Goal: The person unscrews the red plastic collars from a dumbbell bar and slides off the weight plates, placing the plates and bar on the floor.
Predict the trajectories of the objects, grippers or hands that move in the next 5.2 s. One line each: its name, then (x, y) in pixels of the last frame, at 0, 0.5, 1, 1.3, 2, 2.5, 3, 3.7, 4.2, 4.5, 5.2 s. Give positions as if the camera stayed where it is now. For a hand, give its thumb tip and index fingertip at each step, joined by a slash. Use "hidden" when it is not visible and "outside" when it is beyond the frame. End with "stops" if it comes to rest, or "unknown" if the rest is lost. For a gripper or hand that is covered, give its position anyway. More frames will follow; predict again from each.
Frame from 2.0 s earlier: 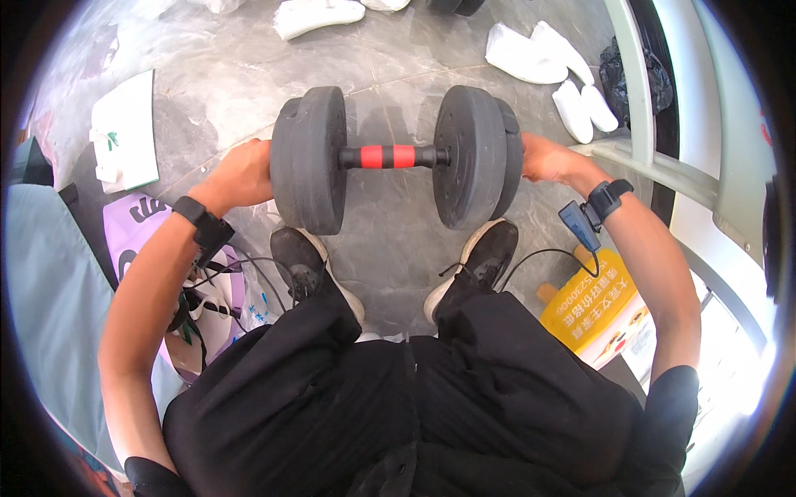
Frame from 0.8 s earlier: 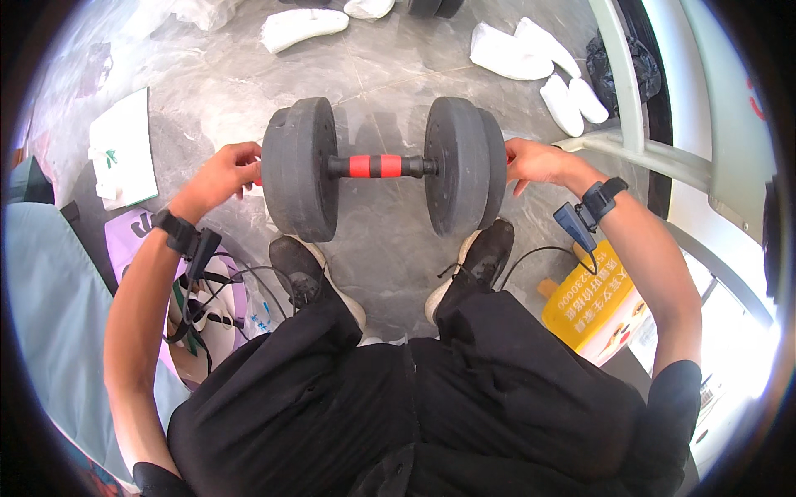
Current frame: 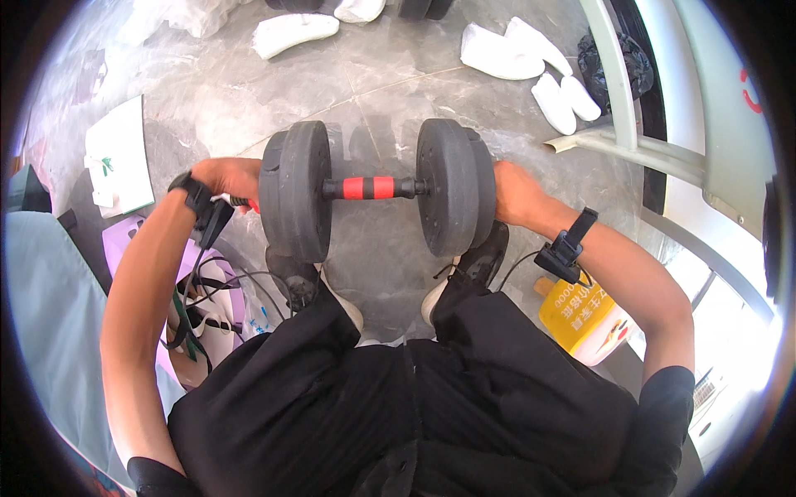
gray dumbbell with red and black handle: (369, 188) (372, 180) (357, 149) (354, 146) (354, 150) (360, 157) (363, 160) (360, 155) stops
red plastic collar: hidden hidden (493, 141) (487, 135) (491, 148) (497, 161) (500, 165) (501, 154) (510, 152) (506, 153) (505, 142)
left hand: (270, 207)/(277, 198) (267, 212)/(273, 195) (254, 175)/(255, 164) (255, 175)/(252, 160) (256, 170)/(253, 155) (261, 173)/(257, 157) (262, 176)/(257, 162) (264, 176)/(260, 160) stops
right hand: (483, 198)/(480, 187) (488, 184)/(485, 172) (491, 135)/(485, 128) (489, 152)/(486, 165) (491, 151)/(484, 153) (487, 154)/(487, 164) (499, 148)/(491, 168) (500, 147)/(489, 146) (515, 134)/(499, 133) (498, 141)/(490, 154) (512, 117)/(498, 128)

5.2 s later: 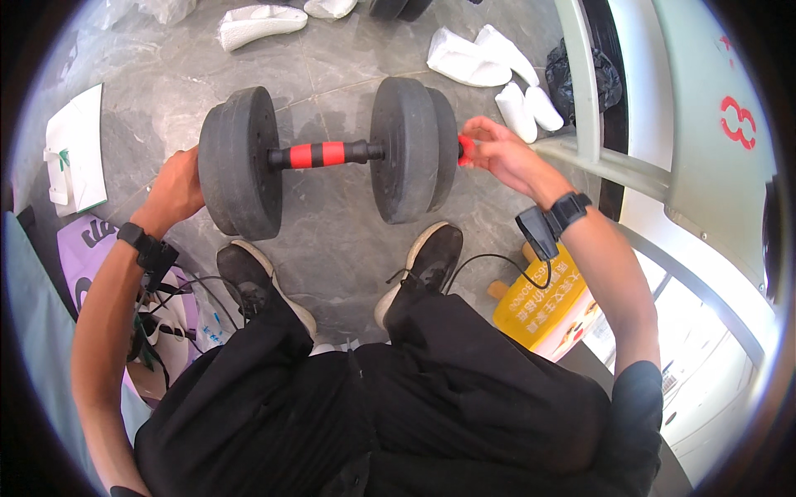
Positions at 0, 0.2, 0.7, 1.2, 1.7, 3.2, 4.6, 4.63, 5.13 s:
gray dumbbell with red and black handle: (318, 154) (320, 155) (319, 153) (321, 155) (335, 156) (330, 132) (329, 124) (328, 124) (323, 122)
red plastic collar: (465, 150) (469, 152) (470, 154) (474, 133) hidden hidden hidden hidden hidden
left hand: (223, 179)/(215, 161) (222, 179)/(215, 161) (221, 178)/(216, 159) (222, 178)/(217, 156) (225, 183)/(224, 154) (221, 193)/(220, 176) (236, 185)/(236, 174) (234, 186)/(234, 173) (231, 187)/(236, 180)
right hand: (475, 125)/(460, 135) (481, 129)/(467, 144) (469, 147)/(458, 154) (473, 140)/(465, 120) (466, 78)/(457, 65) (319, 150)/(306, 141) (322, 147)/(316, 140) (319, 146)/(313, 139) (320, 139)/(305, 137)

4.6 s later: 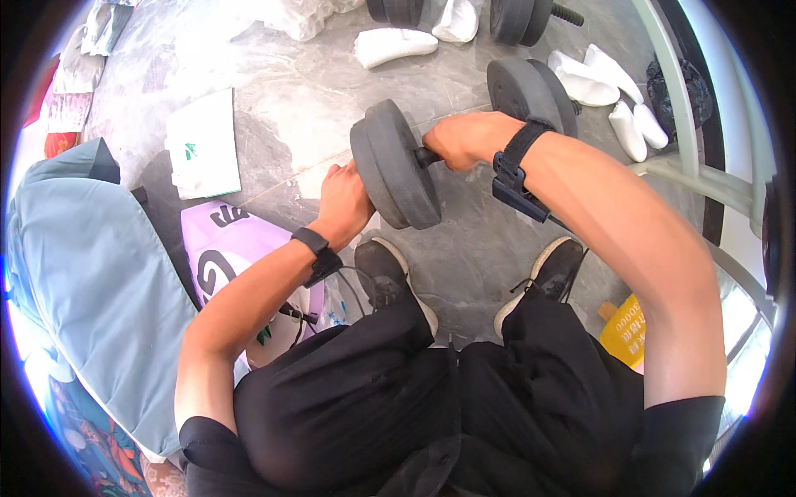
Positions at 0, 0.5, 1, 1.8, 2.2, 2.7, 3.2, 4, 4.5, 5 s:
gray dumbbell with red and black handle: (461, 139) (456, 138) (451, 137) (454, 136) (450, 135) (459, 128) (451, 128) (448, 124) (463, 124) (468, 123)
red plastic collar: hidden hidden (354, 190) hidden hidden hidden hidden hidden (365, 183) (376, 171)
left hand: (374, 190)/(374, 179) (372, 191)/(375, 185) (371, 189)/(372, 194) (369, 188)/(372, 176) (371, 199)/(379, 191) (365, 181)/(371, 174) (375, 184)/(378, 160) (365, 180)/(368, 184) (377, 183)/(377, 181) (380, 187)/(376, 175)
right hand: (455, 159)/(448, 153) (455, 153)/(440, 151) (450, 152)/(440, 149) (452, 150)/(439, 148) (452, 150)/(441, 150) (443, 145)/(436, 139) (450, 143)/(438, 142) (444, 144)/(435, 136) (455, 144)/(447, 139) (457, 144)/(449, 135)

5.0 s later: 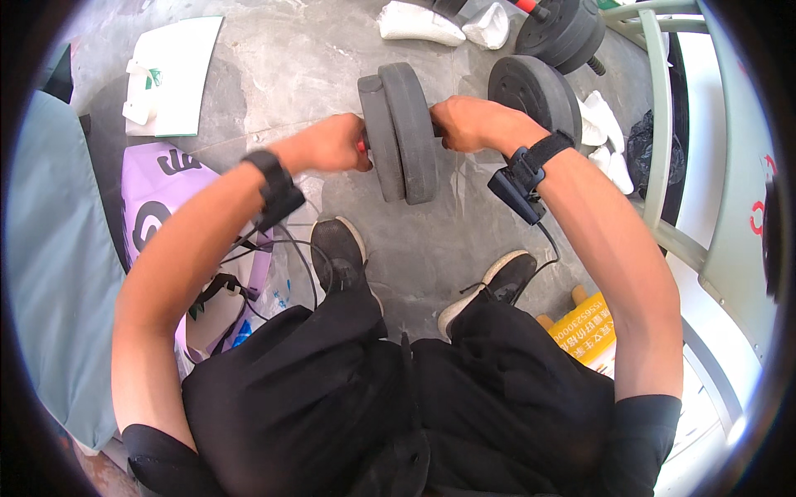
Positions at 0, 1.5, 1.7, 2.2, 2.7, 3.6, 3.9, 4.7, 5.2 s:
gray dumbbell with red and black handle: (470, 124) (453, 138) (457, 144) (448, 151) (453, 142) (455, 141) (453, 116) (456, 133) (462, 156)
left hand: (362, 164)/(359, 150) (356, 180)/(359, 180) (362, 180)/(364, 169) (352, 202)/(343, 209) (358, 159)/(359, 160) (371, 187)/(376, 184) (359, 164)/(351, 150) (352, 175)/(353, 172) (364, 185)/(366, 180)
right hand: (450, 140)/(443, 129) (430, 141)/(427, 130) (438, 157)/(441, 155) (428, 156)/(427, 148) (422, 145)/(418, 134) (435, 146)/(428, 133) (436, 130)/(429, 124) (435, 140)/(427, 124) (435, 165)/(432, 157)

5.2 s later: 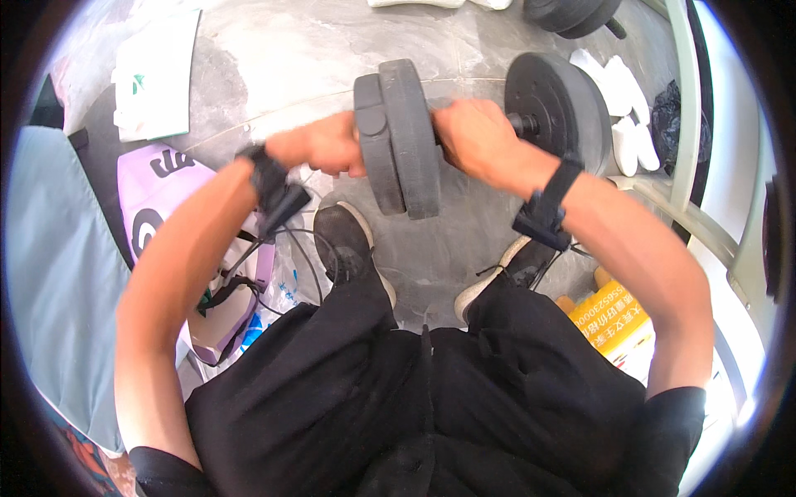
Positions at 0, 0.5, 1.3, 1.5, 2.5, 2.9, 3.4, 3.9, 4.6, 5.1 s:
left hand: (366, 167)/(368, 161) (367, 160)/(364, 144) (373, 168)/(368, 144) (368, 161)/(366, 134) (365, 154)/(353, 149) (367, 147)/(359, 138) (356, 170)/(358, 158) (367, 171)/(368, 160) (360, 190)/(370, 176) (361, 199)/(367, 187)
right hand: (445, 139)/(442, 131) (444, 157)/(447, 153) (451, 151)/(454, 142) (450, 154)/(453, 146) (449, 138)/(453, 132) (453, 141)/(454, 135) (452, 154)/(453, 143) (453, 155)/(450, 145) (444, 133)/(437, 113) (444, 142)/(445, 130)

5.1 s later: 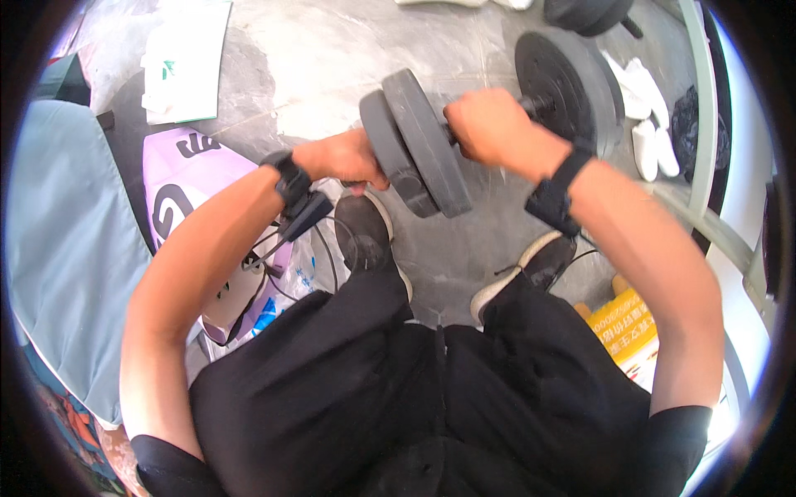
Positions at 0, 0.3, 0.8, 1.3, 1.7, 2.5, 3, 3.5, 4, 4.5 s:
gray dumbbell with red and black handle: (488, 121) (477, 115) (477, 115) (487, 119) (488, 117) (481, 118) (470, 115) (475, 117) stops
red plastic collar: hidden (350, 177) (345, 170) (362, 183) hidden hidden hidden hidden (340, 189) (341, 195)
left hand: (382, 187)/(389, 176) (370, 185)/(377, 178) (363, 173)/(372, 166) (374, 196)/(378, 190) (365, 186)/(376, 177) (365, 187)/(373, 167) (360, 180)/(365, 169) (357, 186)/(363, 177) (360, 191)/(361, 186) (364, 198)/(368, 188)
right hand: (464, 135)/(466, 124) (456, 132)/(455, 123) (446, 117)/(451, 112) (462, 137)/(460, 127) (456, 129)/(451, 116) (454, 140)/(451, 130) (451, 133)/(449, 122) (453, 129)/(451, 122) (444, 129)/(447, 123) (451, 132)/(444, 117)

